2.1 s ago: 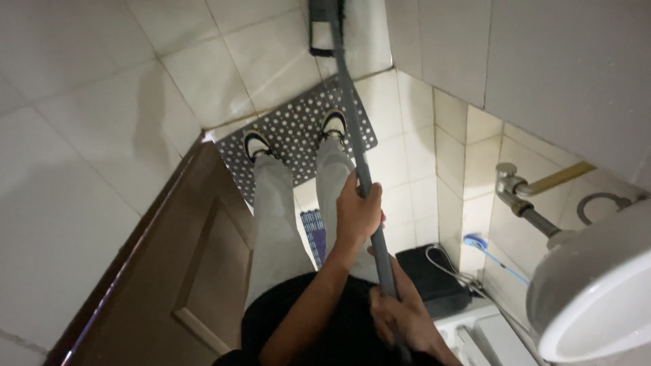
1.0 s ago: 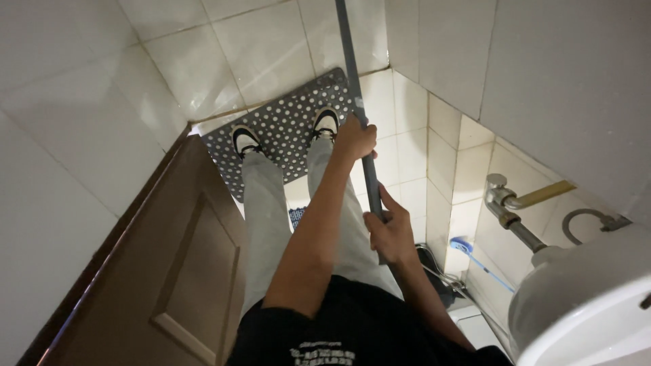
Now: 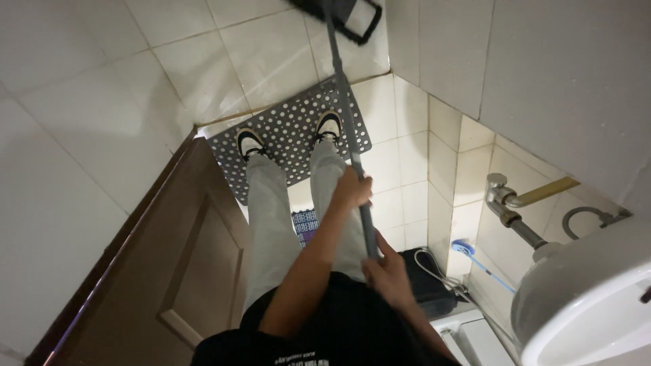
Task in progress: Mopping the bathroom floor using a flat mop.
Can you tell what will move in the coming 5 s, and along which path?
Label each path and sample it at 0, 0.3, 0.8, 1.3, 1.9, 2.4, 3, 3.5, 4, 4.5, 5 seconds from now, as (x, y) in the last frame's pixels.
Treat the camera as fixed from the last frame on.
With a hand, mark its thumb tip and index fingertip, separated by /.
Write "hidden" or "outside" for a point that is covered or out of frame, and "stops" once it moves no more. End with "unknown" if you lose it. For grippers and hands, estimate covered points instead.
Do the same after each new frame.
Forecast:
flat mop with gray handle: (348, 117) (350, 89) (340, 125) (328, 205) (402, 344) outside (386, 335) (365, 315) (369, 310) (384, 331) (392, 325)
left hand: (369, 180)/(361, 173) (362, 140)/(346, 126) (364, 183)/(357, 182) (358, 226)/(354, 241) (353, 250)/(348, 238) (209, 247)/(209, 246) (222, 236)/(225, 239) (366, 327)/(379, 315) (375, 319)/(375, 313) (380, 340)/(383, 331) (385, 333)/(388, 322)
right hand: (366, 264)/(374, 231) (350, 217)/(339, 198) (355, 312)/(350, 260) outside outside outside outside outside outside outside outside

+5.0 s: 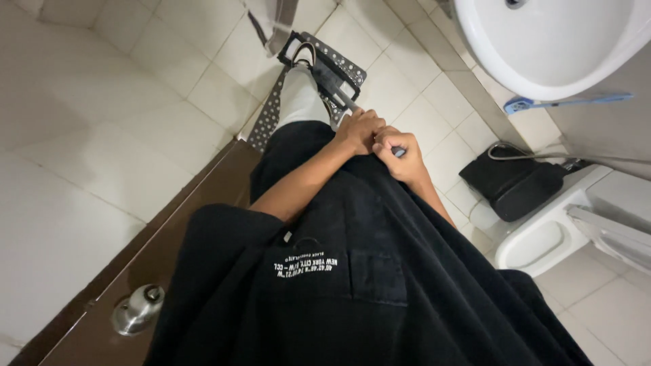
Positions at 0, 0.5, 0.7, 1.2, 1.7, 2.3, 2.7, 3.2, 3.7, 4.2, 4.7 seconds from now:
flat mop with gray handle: (350, 103) (350, 100) (357, 114) (298, 98) (261, 82) (246, 58) outside (249, 32) (257, 22) (322, 109) (377, 126)
left hand: (380, 139)/(379, 130) (381, 134)/(380, 124) (353, 110)/(359, 114) (336, 101)/(335, 108) (316, 109)/(316, 116) (289, 97)/(276, 95) (263, 37)/(263, 38) (285, 74)/(284, 75) (295, 59)/(300, 67) (371, 151)/(363, 159) (378, 160)/(371, 163)
right hand: (376, 143)/(388, 153) (376, 143)/(388, 151) (380, 143)/(382, 136) (314, 152)/(307, 149) (303, 154)/(305, 132) (275, 131)/(281, 137) (250, 68)/(252, 74) (271, 109)/(276, 116) (284, 102)/(290, 93) (370, 199)/(372, 185) (371, 199)/(367, 184)

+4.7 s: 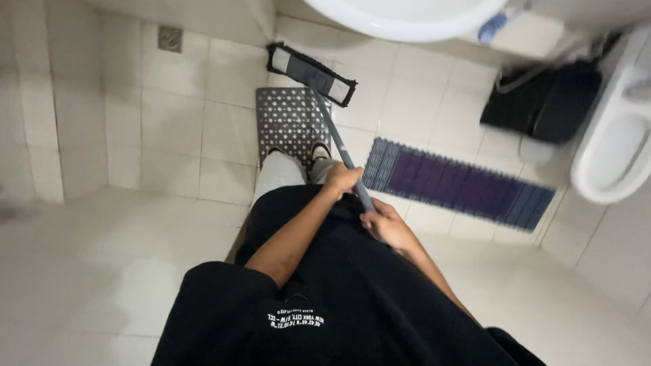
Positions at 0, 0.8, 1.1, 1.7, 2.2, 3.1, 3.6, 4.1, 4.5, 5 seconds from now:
flat mop with gray handle: (339, 142) (343, 124) (364, 140) (398, 169) (405, 183) (379, 207) (388, 229) (392, 229) stops
left hand: (362, 170)/(358, 176) (334, 165)/(324, 168) (344, 177)/(334, 175) (367, 189)/(363, 180) (368, 202)/(365, 196) (346, 241)/(343, 235) (352, 252)/(348, 246) (357, 249)/(353, 243) (360, 248)/(355, 240) (362, 247)/(358, 242)
right hand: (365, 216)/(357, 202) (321, 197)/(320, 188) (331, 212)/(327, 204) (356, 221)/(351, 212) (350, 225)/(355, 218) (304, 274)/(308, 269) (323, 273)/(337, 268) (336, 272)/(349, 266) (343, 271)/(357, 262) (330, 270)/(358, 266)

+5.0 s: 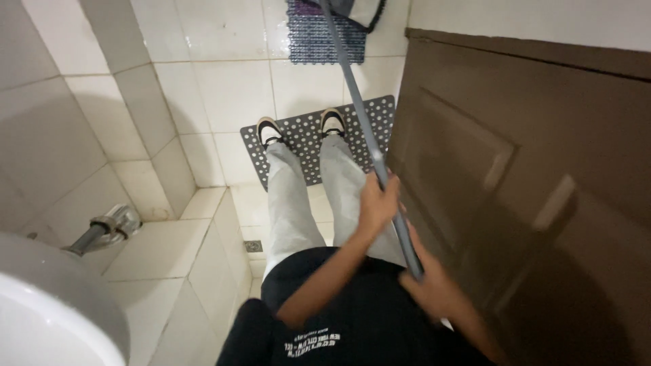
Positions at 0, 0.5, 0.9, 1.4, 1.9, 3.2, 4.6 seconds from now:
flat mop with gray handle: (364, 120) (299, 165) (239, 139) (216, 85) (240, 104) (193, 48) (254, 155)
left hand: (396, 178)/(392, 176) (341, 213)/(343, 211) (282, 191)/(280, 192) (252, 126)/(249, 132) (270, 157)/(271, 165) (243, 94)/(213, 62) (294, 162)/(290, 164)
right hand: (407, 275)/(412, 222) (374, 290)/(366, 257) (304, 258)/(296, 233) (261, 206)/(263, 206) (277, 249)/(278, 234) (251, 188)/(253, 176) (336, 230)/(338, 232)

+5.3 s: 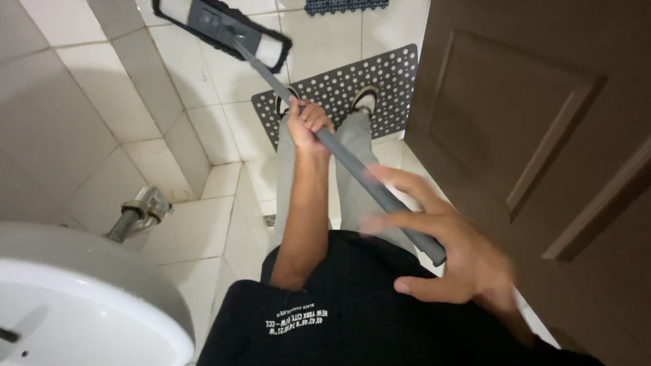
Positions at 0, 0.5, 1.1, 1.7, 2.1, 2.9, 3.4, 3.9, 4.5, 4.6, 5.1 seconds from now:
flat mop with gray handle: (295, 104) (359, 128) (463, 132) (337, 136) (277, 131) (258, 210) (239, 219) (290, 243) (287, 268) (286, 265) (282, 233)
left hand: (289, 96)/(300, 106) (361, 123)/(357, 126) (451, 129)/(453, 134) (348, 130)/(353, 137) (294, 109)/(300, 116) (292, 184)/(300, 181) (269, 172)/(276, 170) (301, 216)/(306, 216) (313, 237)/(322, 236) (313, 230)/(321, 231) (316, 194)/(323, 193)
right hand: (382, 270)/(364, 206) (491, 328)/(505, 300) (628, 359)/(596, 320) (466, 322)/(462, 290) (345, 280)/(365, 276) (312, 352)/(323, 349) (245, 355)/(272, 333) (300, 304)/(305, 297) (339, 311)/(351, 300) (351, 309)/(364, 299) (392, 357)/(405, 343)

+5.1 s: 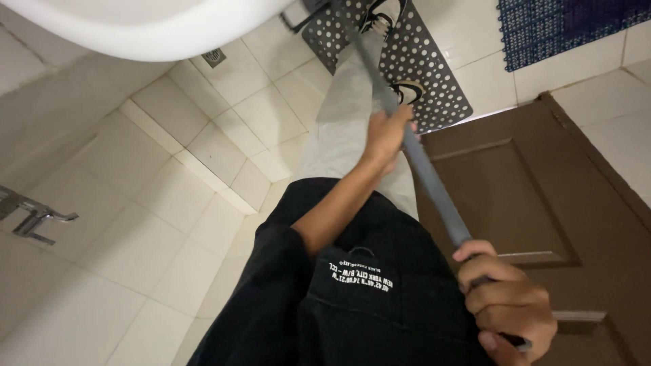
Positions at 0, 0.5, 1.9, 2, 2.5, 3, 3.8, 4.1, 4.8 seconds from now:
flat mop with gray handle: (384, 97) (395, 92) (302, 119) (294, 123) (254, 121) (296, 137) (241, 138) (241, 148) (273, 139)
left hand: (407, 108)/(408, 115) (403, 101)/(406, 109) (342, 115)/(352, 117) (336, 118)/(341, 118) (294, 122)/(295, 122) (343, 147)/(348, 149) (271, 132)/(273, 134) (278, 153)/(286, 161) (316, 140)/(320, 145)
right hand: (479, 332)/(484, 326) (470, 326)/(477, 311) (390, 181)/(383, 149) (371, 179)/(363, 155) (318, 182)/(317, 173) (374, 227)/(368, 197) (277, 184)/(272, 179) (289, 228)/(287, 202) (325, 208)/(321, 177)

